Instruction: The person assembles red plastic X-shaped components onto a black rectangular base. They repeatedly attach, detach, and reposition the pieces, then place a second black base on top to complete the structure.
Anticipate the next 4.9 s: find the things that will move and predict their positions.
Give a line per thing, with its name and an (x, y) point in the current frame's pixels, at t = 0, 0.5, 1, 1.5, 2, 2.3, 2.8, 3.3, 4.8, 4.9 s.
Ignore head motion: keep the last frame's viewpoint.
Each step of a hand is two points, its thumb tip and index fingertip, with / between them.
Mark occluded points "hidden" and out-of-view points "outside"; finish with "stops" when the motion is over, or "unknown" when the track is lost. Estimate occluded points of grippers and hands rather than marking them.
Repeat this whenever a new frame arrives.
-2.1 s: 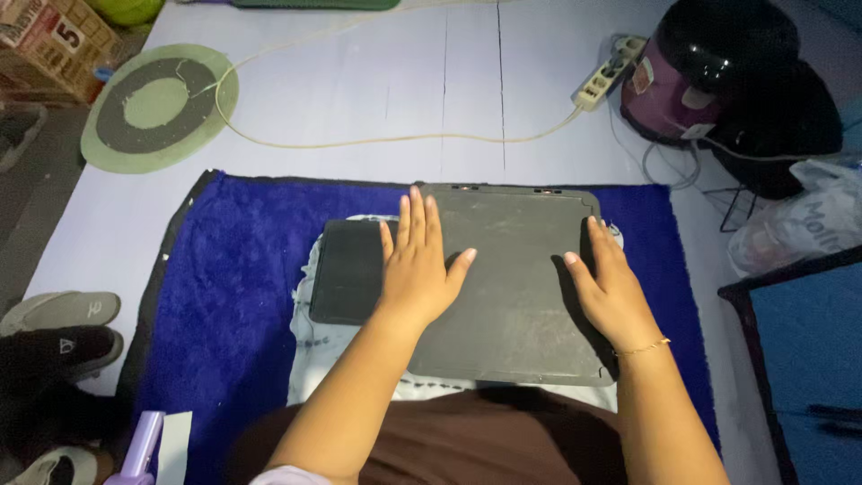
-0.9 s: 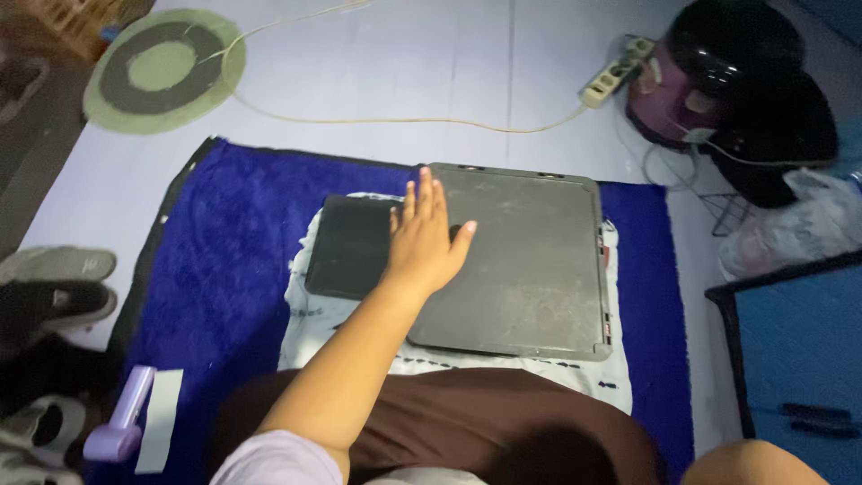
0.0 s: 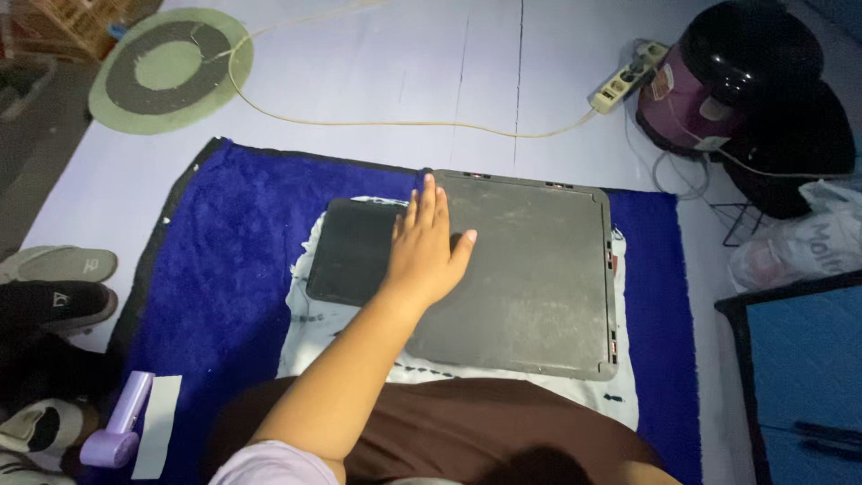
red X-shaped plastic support: hidden hidden hidden hidden (632, 320) (653, 313) (695, 299) (549, 206) (541, 133) (546, 135)
left hand: (471, 236)/(437, 190) (472, 240)/(438, 194) (472, 239)/(439, 192) (470, 238)/(439, 190) (470, 240)/(438, 190) (469, 239)/(438, 189) (468, 245)/(436, 194) (468, 255)/(440, 195) (474, 165)/(472, 128) (474, 168)/(473, 141)
right hand: (610, 319)/(631, 293) (697, 273)/(715, 266) (603, 294)/(611, 287) (606, 292)/(618, 296) (615, 342)/(632, 349) (604, 351)/(614, 349) (689, 323)/(706, 335) (575, 229)/(603, 206) (575, 159)/(581, 143) (577, 163)/(582, 147)

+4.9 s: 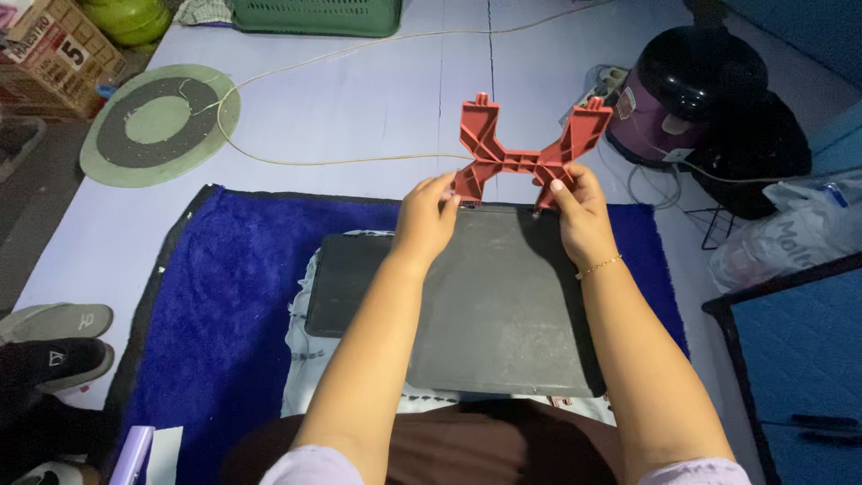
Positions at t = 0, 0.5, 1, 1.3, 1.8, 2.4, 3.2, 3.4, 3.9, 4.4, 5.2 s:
red X-shaped plastic support: (521, 162) (520, 164) (520, 170) (518, 168) (512, 172) (514, 170) (510, 175) (509, 172) (513, 176) stops
left hand: (458, 197)/(455, 173) (454, 194)/(453, 177) (455, 196)/(452, 181) (454, 197)/(451, 182) (449, 198)/(444, 194) (461, 200)/(451, 198) (459, 208)/(455, 200) (462, 208)/(455, 201) (467, 208)/(457, 201) (469, 210)/(460, 202) (418, 274)/(406, 249)
right hand: (553, 184)/(556, 169) (552, 187)/(555, 174) (549, 187)/(548, 180) (548, 188)/(548, 177) (548, 197)/(555, 181) (556, 206)/(556, 176) (553, 203)/(554, 179) (551, 206)/(554, 182) (549, 211)/(560, 211) (534, 213)/(548, 211) (633, 297)/(644, 288)

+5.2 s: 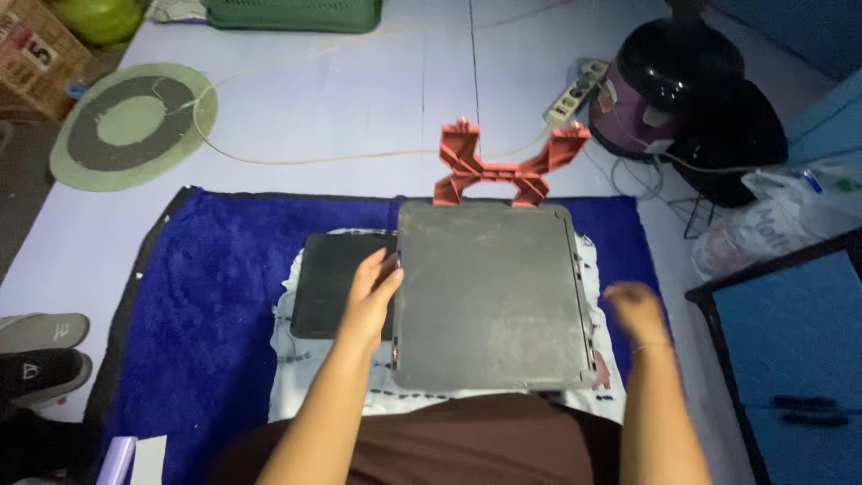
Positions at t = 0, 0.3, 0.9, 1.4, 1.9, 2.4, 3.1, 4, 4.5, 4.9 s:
red X-shaped plastic support: hidden hidden hidden (678, 293) (692, 274) (673, 276) (654, 292) (642, 291) (640, 280) (637, 286)
left hand: (401, 272)/(389, 248) (411, 308)/(398, 285) (410, 309)/(407, 312) (411, 310)/(410, 310) (412, 308)/(410, 310) (413, 310)/(409, 311) (513, 294)/(515, 249) (595, 280)/(592, 234) (598, 278)/(593, 233) (564, 343)/(564, 259)
right hand: (617, 288)/(628, 278) (551, 321)/(558, 314) (517, 302)/(522, 301) (664, 316)/(652, 321) (668, 311)/(654, 310) (643, 308)/(635, 312) (627, 328)/(638, 363) (621, 329)/(622, 333) (620, 325)/(634, 352) (615, 331)/(619, 336)

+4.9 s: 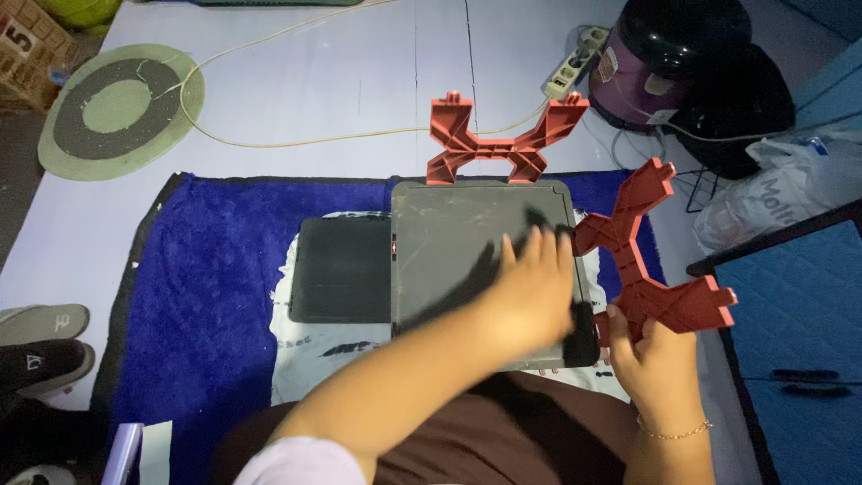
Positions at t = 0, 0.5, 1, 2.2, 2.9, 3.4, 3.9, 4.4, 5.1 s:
black-shelved plastic rack base: (488, 272) (488, 272) (486, 272) (486, 270) (473, 253) (483, 255) stops
red X-shaped plastic support: (630, 263) (628, 264) (617, 263) (619, 267) (604, 242) stops
red X-shaped plastic support: hidden hidden hidden hidden hidden hidden (816, 265) (641, 288) (366, 249)
left hand: (560, 322)/(560, 237) (548, 366)/(570, 295) (552, 368)/(571, 292) (540, 358)/(567, 291) (521, 327)/(552, 268) (547, 373)/(557, 303) (491, 331)/(493, 277) (454, 285)/(472, 270) (381, 345)/(370, 304)
right hand: (611, 309)/(616, 314) (609, 306)/(614, 313) (600, 310)/(607, 313) (625, 324)/(611, 321) (515, 317)/(513, 282) (590, 296)/(593, 301) (810, 319)/(782, 315) (677, 354)/(627, 346) (438, 259)/(434, 217)

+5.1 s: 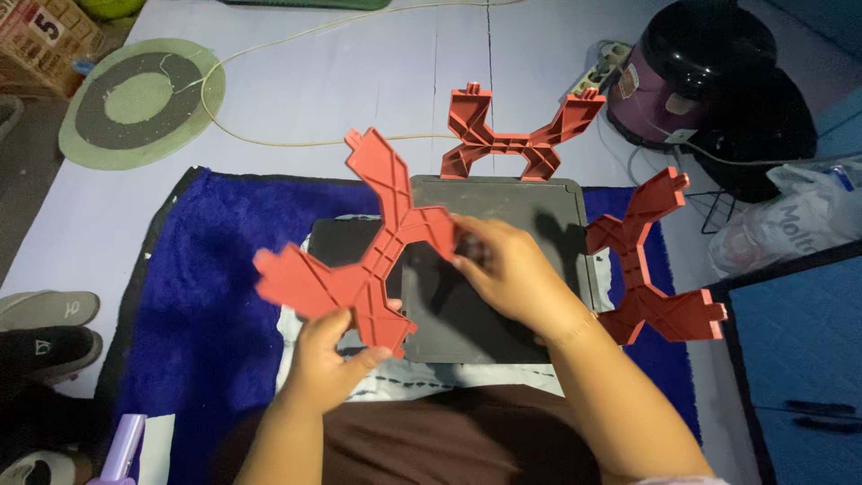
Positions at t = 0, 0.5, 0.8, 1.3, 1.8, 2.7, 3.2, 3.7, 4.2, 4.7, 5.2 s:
red X-shaped plastic support: (384, 253) (388, 257) (396, 259) (400, 266) (399, 272) (405, 264) stops
speckled black square panel: (350, 253) (350, 253) (350, 253) (350, 253) (350, 253) (350, 253) (350, 253) (359, 267) (339, 237) (265, 159) (301, 106)
left hand: (393, 351)/(384, 309) (414, 346)/(393, 301) (414, 353)/(396, 304) (415, 356)/(402, 309) (417, 361)/(400, 313) (418, 355)/(403, 312) (341, 291)/(330, 280) (316, 293)/(324, 301) (265, 274)/(265, 274) (214, 264)/(221, 250) (208, 267)/(222, 229)
right hand: (454, 266)/(453, 224) (401, 244)/(388, 199) (408, 252)/(398, 212) (417, 250)/(397, 213) (414, 255)/(399, 217) (404, 252)/(401, 215) (421, 263)/(406, 207) (460, 341)/(450, 296) (456, 345)/(445, 303) stops

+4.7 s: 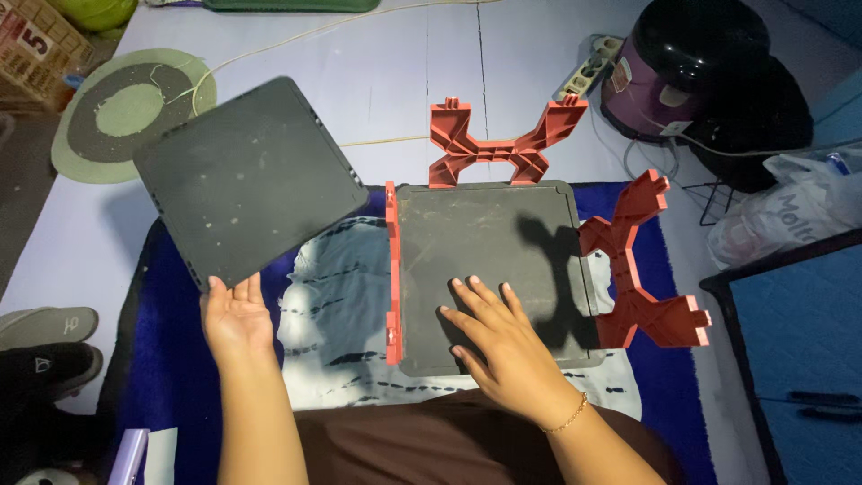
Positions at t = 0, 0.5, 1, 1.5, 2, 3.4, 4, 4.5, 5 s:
black-shelved plastic rack base: (490, 275) (488, 275) (488, 345) (473, 362) (470, 360) (422, 278) (477, 289) (481, 278) (481, 278)
red X-shaped plastic support: (395, 273) (395, 273) (395, 273) (395, 273) (395, 273) (395, 273) (395, 273) (528, 282) (541, 292)
speckled black square panel: (250, 182) (273, 139) (478, 183) (482, 213) (526, 214) (619, 242) (633, 255) (573, 266) (609, 269)
left hand: (211, 279)/(218, 265) (203, 286)/(216, 246) (296, 319)/(322, 290) (333, 371)/(335, 349) (399, 296)/(413, 296) (378, 293)/(355, 301) (439, 297)/(418, 297) (578, 306)/(553, 264) (623, 318)/(604, 283)
right hand: (456, 351)/(442, 311) (458, 352)/(442, 314) (456, 362)/(462, 345) (590, 321)/(579, 297) (652, 329)/(635, 271) (676, 304)/(657, 281) (671, 315)/(656, 300) (644, 309)/(618, 299) (594, 351)/(628, 289)

